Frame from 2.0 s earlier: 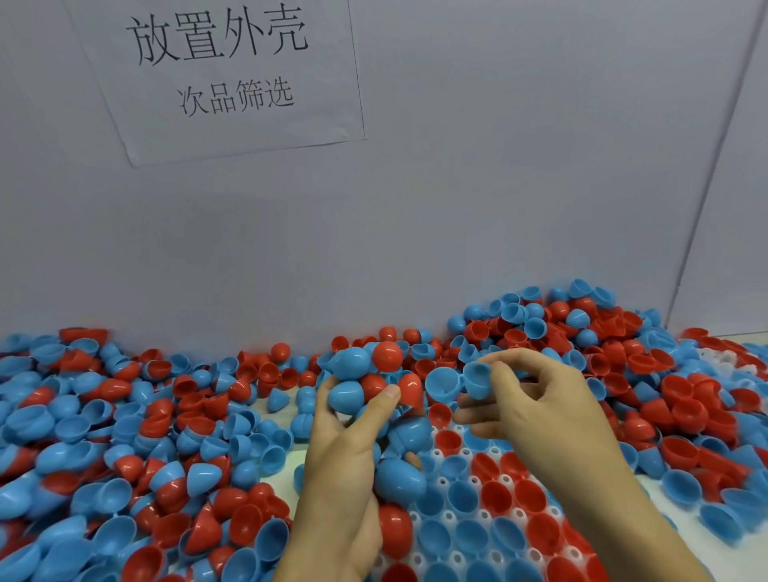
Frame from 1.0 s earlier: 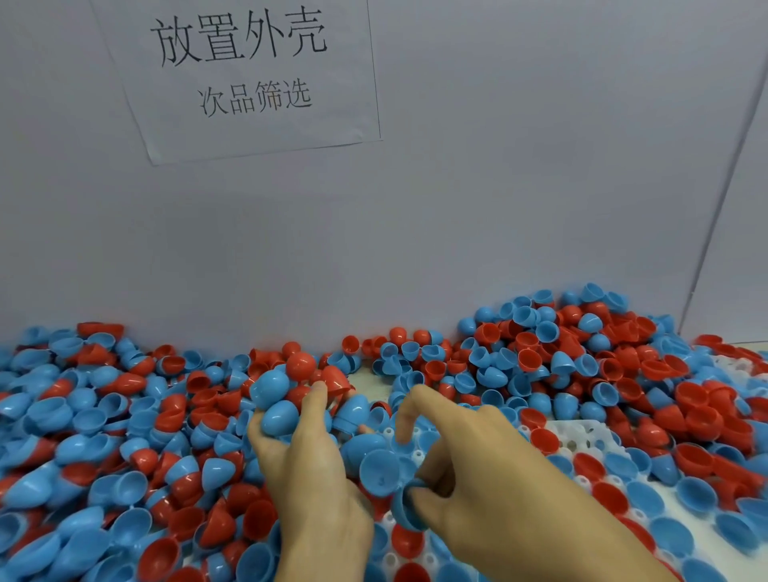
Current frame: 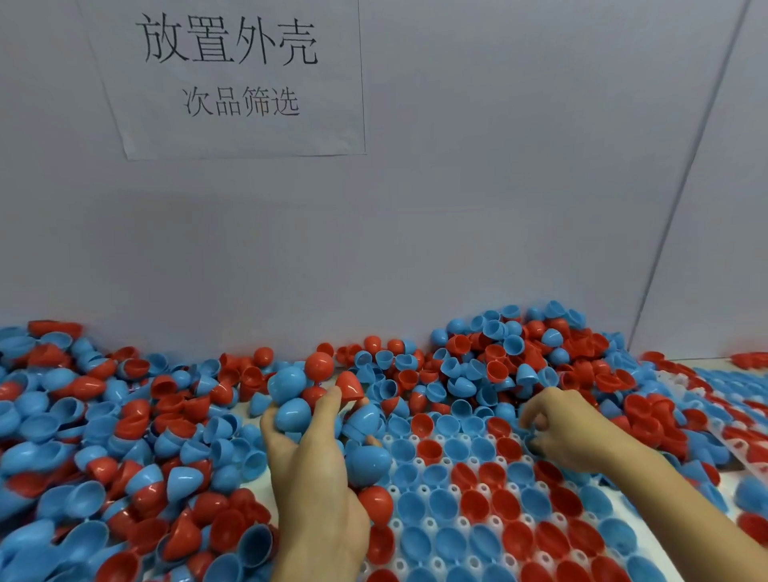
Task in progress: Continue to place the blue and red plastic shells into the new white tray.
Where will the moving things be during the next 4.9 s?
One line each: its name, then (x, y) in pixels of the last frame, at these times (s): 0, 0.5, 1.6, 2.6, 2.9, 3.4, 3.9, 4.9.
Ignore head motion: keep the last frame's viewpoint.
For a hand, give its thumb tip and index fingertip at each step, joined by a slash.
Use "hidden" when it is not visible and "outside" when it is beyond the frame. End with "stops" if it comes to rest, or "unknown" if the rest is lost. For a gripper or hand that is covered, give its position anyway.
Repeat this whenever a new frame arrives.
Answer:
handful of blue and red shells: (336, 422) (352, 423) (393, 432) (412, 448) (425, 451) (412, 453) (405, 445) (398, 438)
red plastic shell: (319, 367) (343, 365) (401, 366) (434, 385) (462, 392) (462, 392) (435, 417) (547, 428)
left hand: (331, 379)/(302, 369) (354, 382)/(326, 366) (402, 389)/(385, 362) (420, 403)/(415, 379) (441, 405)/(443, 377) (411, 389)/(419, 376) (431, 406)/(415, 387) (419, 398)/(406, 377)
right hand: (535, 439)/(517, 423) (499, 405)/(488, 388) (486, 398)/(475, 395) (443, 423)/(442, 407) (444, 403)/(457, 370) (455, 402)/(462, 384) (435, 403)/(430, 419) (564, 440)/(549, 441)

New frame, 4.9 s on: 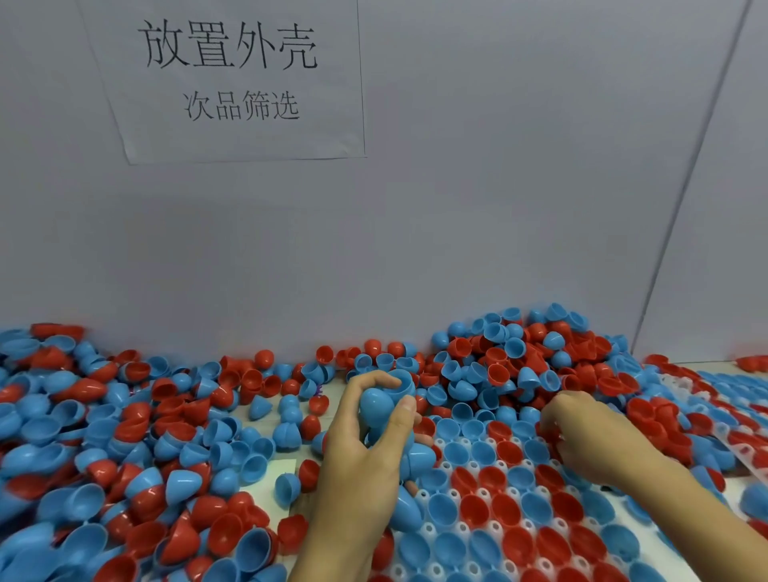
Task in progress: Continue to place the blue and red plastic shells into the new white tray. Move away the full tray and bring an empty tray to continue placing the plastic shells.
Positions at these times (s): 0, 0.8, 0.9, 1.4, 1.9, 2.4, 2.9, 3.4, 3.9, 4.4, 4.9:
left hand: (417, 401)/(405, 380) (353, 417)/(346, 378) (408, 431)/(410, 391) (313, 359)/(316, 356) (393, 448)/(381, 407) (468, 463)/(434, 404) (449, 451)/(410, 397) (403, 442)/(365, 407) (392, 438)/(352, 392) (537, 466)/(480, 412) (527, 437)/(483, 380)
right hand: (566, 444)/(550, 445) (558, 450)/(538, 426) (553, 455)/(533, 437) (574, 458)/(556, 439) (568, 466)/(554, 445) (565, 466)/(548, 448) (566, 466)/(552, 449) (566, 468)/(552, 449) (580, 465)/(564, 443) (586, 464)/(567, 441) (612, 468)/(590, 441)

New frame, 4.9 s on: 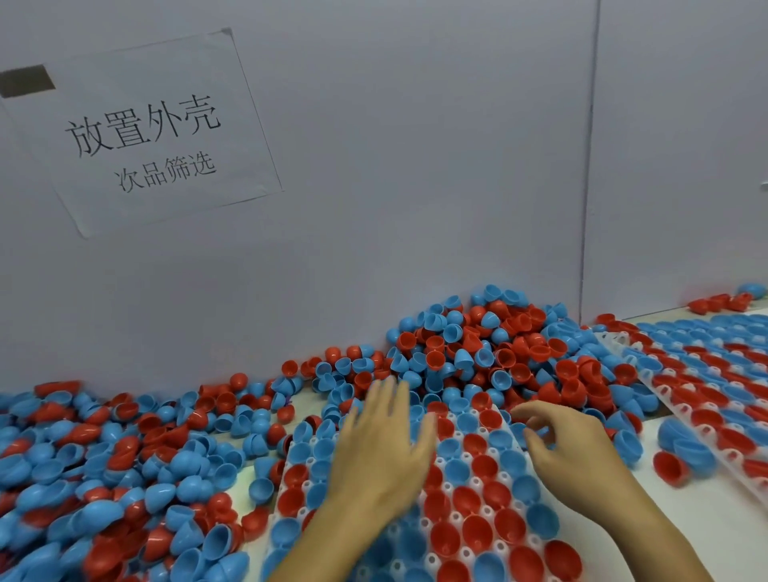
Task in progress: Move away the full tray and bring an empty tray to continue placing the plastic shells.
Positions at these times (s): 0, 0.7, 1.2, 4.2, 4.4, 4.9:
white tray filled with shells: (410, 498) (426, 557) (429, 545) hidden hidden hidden
left hand: (434, 412)/(404, 369) (272, 521)/(278, 559) (266, 560)/(286, 567) unknown
right hand: (524, 427)/(506, 406) (573, 514)/(588, 549) (602, 514)/(604, 553) unknown

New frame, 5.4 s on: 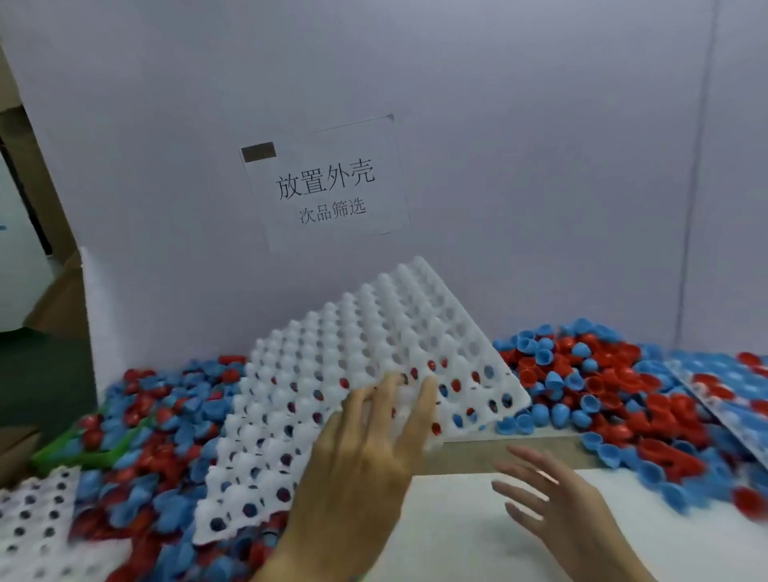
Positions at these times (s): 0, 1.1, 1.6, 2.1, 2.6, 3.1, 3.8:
empty white perforated tray: (354, 390) (494, 461) (568, 536) (510, 534) (503, 506) (516, 452) (516, 452)
left hand: (353, 448)/(414, 375) (359, 419)/(378, 434) (413, 493)/(412, 497) (395, 497)/(391, 501) (457, 499)/(433, 446) (508, 406)/(488, 351) (524, 397)/(506, 354)
right hand: (531, 449)/(505, 453) (587, 472)/(574, 438) (679, 509)/(672, 515) (625, 513)/(619, 515) (497, 446)/(500, 414) (488, 439)/(483, 431) (489, 428)/(492, 411)

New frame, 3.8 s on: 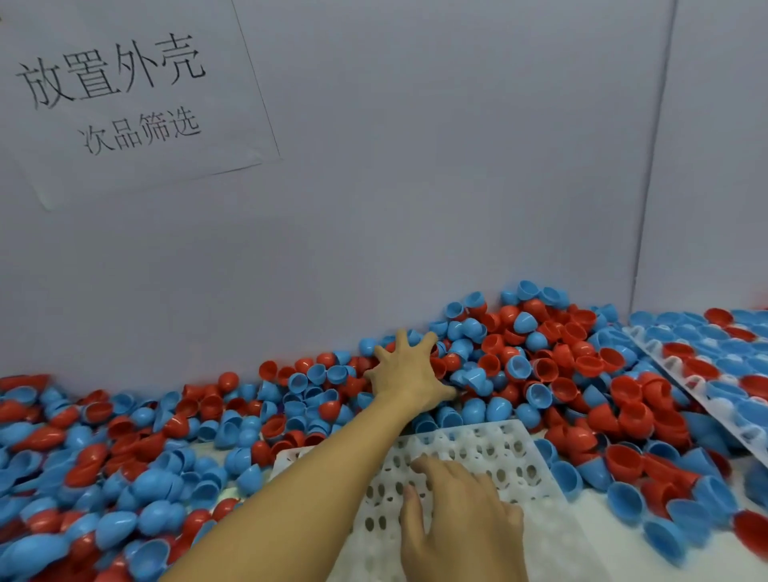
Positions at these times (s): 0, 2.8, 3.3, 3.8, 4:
blue plastic shell: hidden (306, 423) (354, 445) (339, 513) (339, 513)
right hand: (399, 465)/(406, 431) (336, 423)/(330, 428) (385, 420)/(371, 424) (387, 464)/(372, 462) outside

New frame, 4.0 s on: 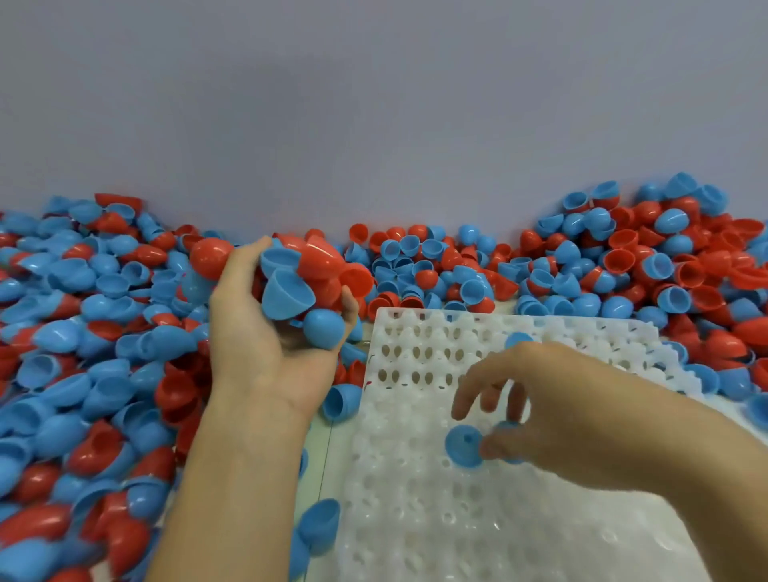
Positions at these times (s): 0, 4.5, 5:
handful of blue and red shells: (290, 282) hidden (370, 321)
blue plastic shell: (482, 445) outside outside
blue plastic shell: (323, 328) hidden (421, 374)

